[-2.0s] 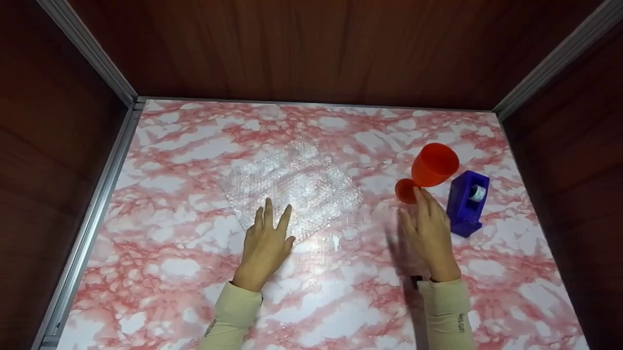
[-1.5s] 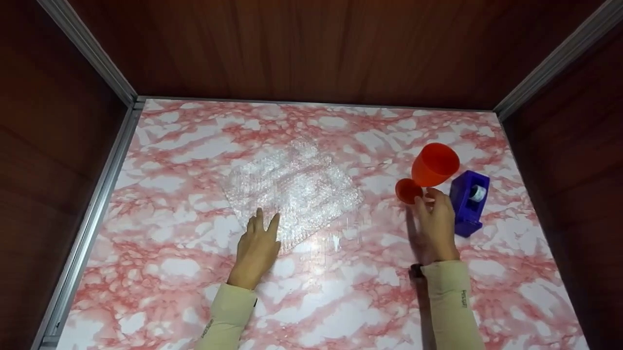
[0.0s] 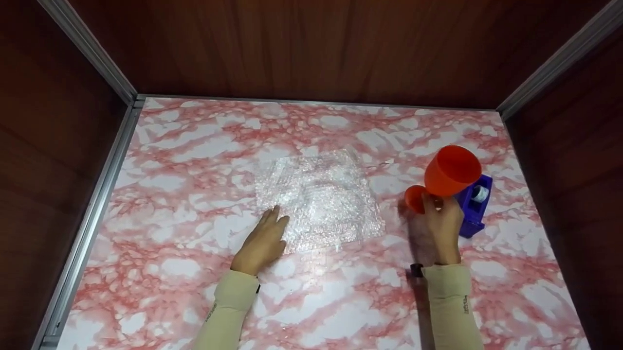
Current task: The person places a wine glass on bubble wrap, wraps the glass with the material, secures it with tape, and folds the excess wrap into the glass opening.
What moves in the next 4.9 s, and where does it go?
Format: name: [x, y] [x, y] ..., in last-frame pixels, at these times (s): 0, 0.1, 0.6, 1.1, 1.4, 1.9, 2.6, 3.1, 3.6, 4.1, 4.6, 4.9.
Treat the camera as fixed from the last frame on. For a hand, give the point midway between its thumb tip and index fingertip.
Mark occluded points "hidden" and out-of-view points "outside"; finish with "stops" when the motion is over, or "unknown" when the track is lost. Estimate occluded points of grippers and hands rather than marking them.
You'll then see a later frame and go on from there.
orange plastic wine glass: [445, 178] [446, 180] [449, 188] [437, 186] [397, 186] [332, 205] [304, 218] stops
clear bubble wrap sheet: [319, 201] [323, 203] [340, 213] [347, 218] stops
left hand: [291, 226] [293, 227] [309, 233] [316, 238] [309, 234] [292, 234] [288, 228] [296, 200] [300, 195] [301, 195] [304, 196] [307, 197]
right hand: [432, 190] [433, 193] [437, 202] [422, 205] [386, 209] [332, 229] [307, 242] [306, 241] [308, 239] [324, 210] stops

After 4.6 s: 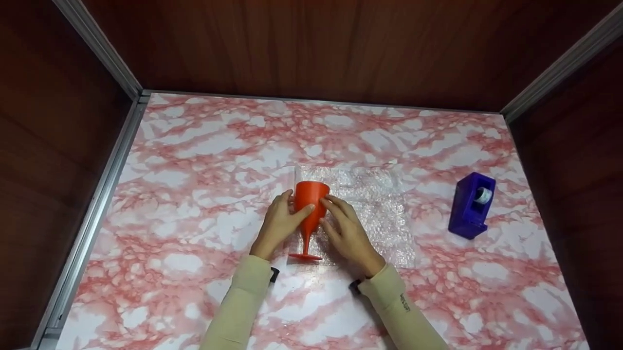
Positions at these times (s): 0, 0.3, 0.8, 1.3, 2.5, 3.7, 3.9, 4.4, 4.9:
orange plastic wine glass: [311, 215] [312, 215] [315, 215] [315, 214] [318, 214] [324, 214] stops
left hand: [307, 194] [311, 195] [316, 195] [318, 194] [310, 193] [320, 192] stops
right hand: [327, 206] [329, 206] [332, 209] [333, 208] [337, 207] stops

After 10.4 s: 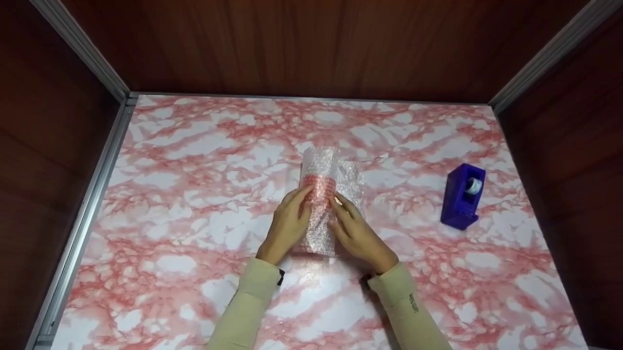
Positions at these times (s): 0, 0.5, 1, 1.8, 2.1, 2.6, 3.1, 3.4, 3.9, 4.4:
orange plastic wine glass: [318, 208] [318, 208] [318, 208] [319, 208] [319, 207] [323, 207] [326, 208] [326, 208] [329, 208] [333, 209]
left hand: [316, 190] [312, 189] [311, 189] [317, 191] [313, 190] [322, 192] [328, 193] [329, 194] [334, 195] [342, 197]
right hand: [335, 205] [336, 205] [334, 204] [336, 206] [336, 207] [340, 205] [343, 203] [345, 201] [348, 201] [351, 201]

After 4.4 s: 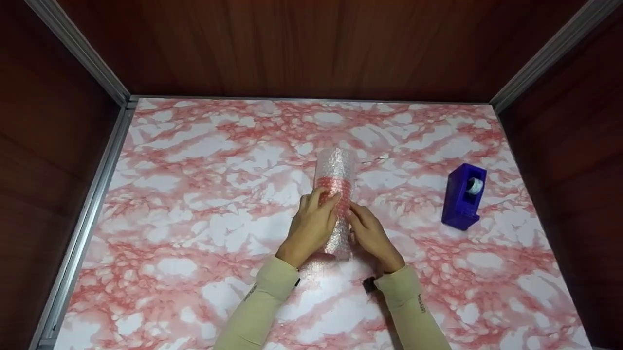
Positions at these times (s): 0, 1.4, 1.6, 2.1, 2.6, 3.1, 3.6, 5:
orange plastic wine glass: [333, 210] [336, 210] [336, 210] [341, 212] [342, 219] stops
clear bubble wrap sheet: [334, 205] [336, 205] [337, 205] [342, 208] [343, 214] stops
left hand: [342, 198] [348, 199] [347, 199] [343, 202] [335, 206] [331, 212] [344, 202] [352, 206]
right hand: [351, 202] [357, 206] [358, 205] [367, 201] [361, 210] [351, 216] [347, 215] [469, 199]

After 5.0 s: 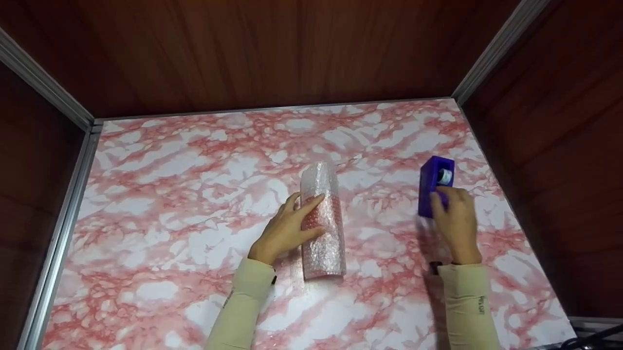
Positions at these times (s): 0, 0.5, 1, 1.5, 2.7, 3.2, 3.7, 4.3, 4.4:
right hand: [439, 189] [450, 197] [454, 193] [456, 201] [438, 212] [439, 213] [438, 214] [422, 213] [417, 209]

